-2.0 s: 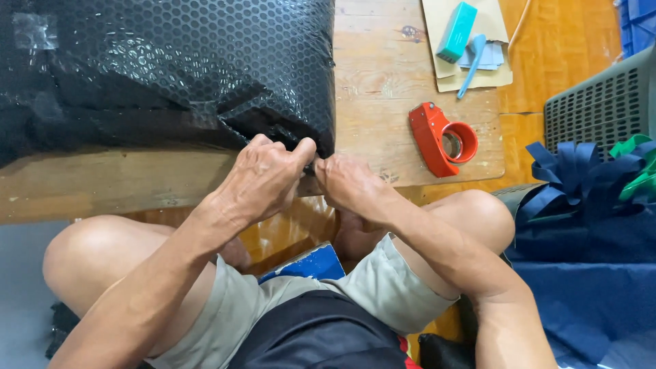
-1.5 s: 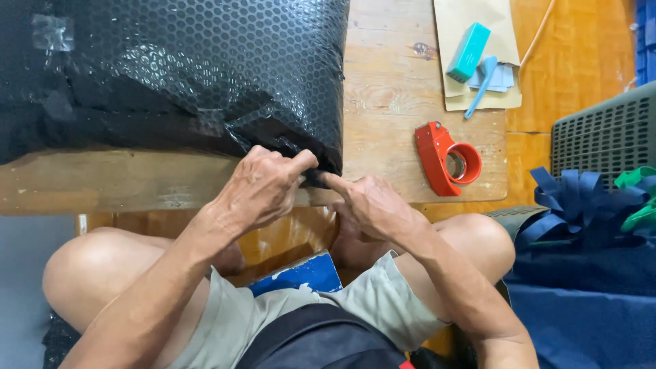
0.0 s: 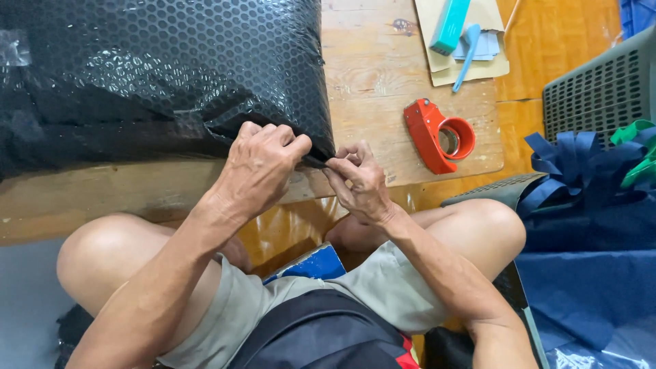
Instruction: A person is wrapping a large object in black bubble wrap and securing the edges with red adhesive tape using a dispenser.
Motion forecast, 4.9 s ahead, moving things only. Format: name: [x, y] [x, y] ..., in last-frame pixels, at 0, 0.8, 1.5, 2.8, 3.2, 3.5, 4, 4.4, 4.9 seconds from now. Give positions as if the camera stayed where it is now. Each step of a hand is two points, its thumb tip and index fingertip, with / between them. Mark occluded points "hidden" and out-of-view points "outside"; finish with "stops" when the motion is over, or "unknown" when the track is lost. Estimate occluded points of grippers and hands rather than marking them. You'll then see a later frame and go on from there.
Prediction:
black bubble-wrapped package: [166, 80] [174, 76] [176, 64] [171, 63] [181, 60] [205, 90] stops
red tape dispenser: [437, 136] [437, 136] [437, 136] [432, 126] [431, 131] [404, 194] [362, 235] [351, 244] [347, 253]
left hand: [292, 148]/[298, 151] [322, 151]/[316, 142] [314, 132]/[328, 106] [355, 116]/[332, 117] [362, 118]/[333, 116] [353, 138]/[352, 127] [337, 179]/[334, 163] [339, 204]/[315, 177] [330, 194]/[306, 172]
right hand: [328, 167]/[327, 167] [329, 162]/[338, 163] [326, 142]/[339, 130] [414, 121]/[439, 119] [413, 141]/[434, 142] [402, 208]/[399, 210] [355, 247]/[351, 247] [341, 268]/[344, 258] [332, 280]/[342, 267]

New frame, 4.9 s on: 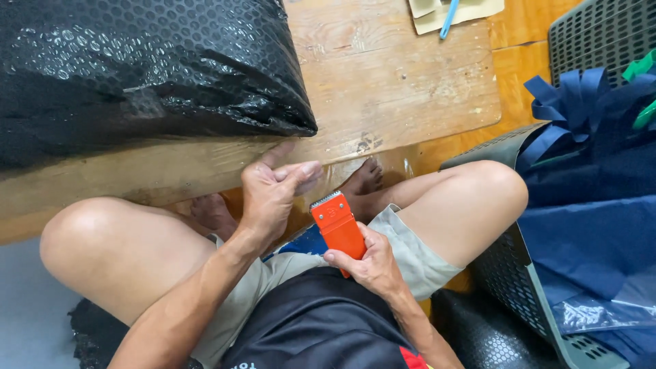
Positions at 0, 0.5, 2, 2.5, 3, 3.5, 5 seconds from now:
black bubble-wrapped package: [149, 70] [149, 70] [149, 70] [149, 70] [149, 70] [149, 70] [109, 46]
red tape dispenser: [339, 229] [338, 221] [435, 95] [437, 93] [442, 103] stops
piece of clear tape: [315, 180] [323, 178] [328, 158] [315, 126] [340, 151] [396, 181] [300, 113]
left hand: [312, 168]/[288, 147] [321, 176]/[299, 136] [344, 219]/[320, 147] [228, 161]/[291, 102] [251, 179]/[318, 123] [305, 170]/[276, 126] [293, 95]/[300, 84]
right hand: [324, 257]/[334, 244] [325, 249]/[334, 235] [407, 110]/[433, 109] [412, 99]/[444, 91] [345, 164]/[348, 149] [412, 179]/[416, 177] [299, 122]/[312, 116]

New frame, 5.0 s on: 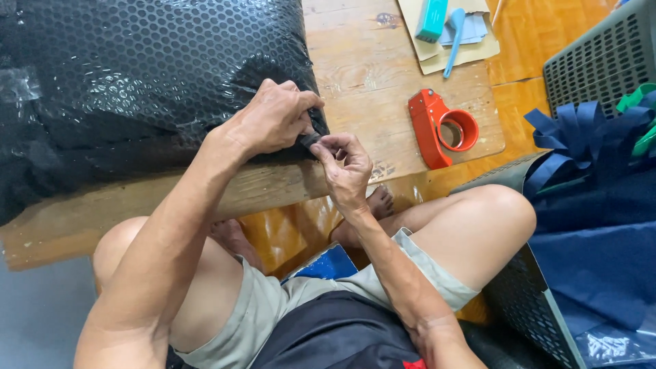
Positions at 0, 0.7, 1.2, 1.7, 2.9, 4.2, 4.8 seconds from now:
black bubble-wrapped package: [154, 87] [161, 80] [166, 80] [166, 81] [163, 76] [146, 87] [144, 91]
piece of clear tape: [312, 139] [317, 134] [318, 129] [314, 130] [305, 128] hidden hidden
left hand: [305, 124]/[311, 114] [301, 144]/[321, 104] [303, 130]/[322, 103] [301, 132]/[294, 124] [301, 134]/[300, 117] [302, 127]/[299, 130] [299, 132]/[299, 131]
right hand: [310, 148]/[322, 142] [311, 136]/[346, 119] [309, 134]/[323, 124] [308, 138]/[317, 119] [309, 132]/[316, 125] [310, 150]/[322, 121] [315, 147]/[314, 133]

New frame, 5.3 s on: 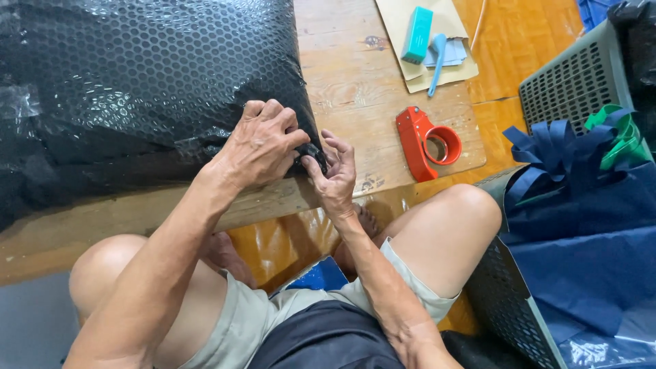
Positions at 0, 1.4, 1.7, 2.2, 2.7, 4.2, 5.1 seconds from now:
black bubble-wrapped package: [152, 92] [145, 99] [140, 98] [123, 100] [137, 89] [185, 146] [181, 133]
left hand: [293, 149]/[291, 142] [294, 139]/[291, 142] [294, 137]/[293, 135] [203, 72]/[167, 27] [2, 112]/outside [26, 165]/[22, 156] [71, 165]/outside
right hand: [303, 158]/[324, 140] [297, 149]/[308, 141] [302, 153]/[311, 133] [300, 156]/[303, 145] [329, 136]/[354, 123] [316, 80]/[337, 46] [303, 100]/[290, 68]

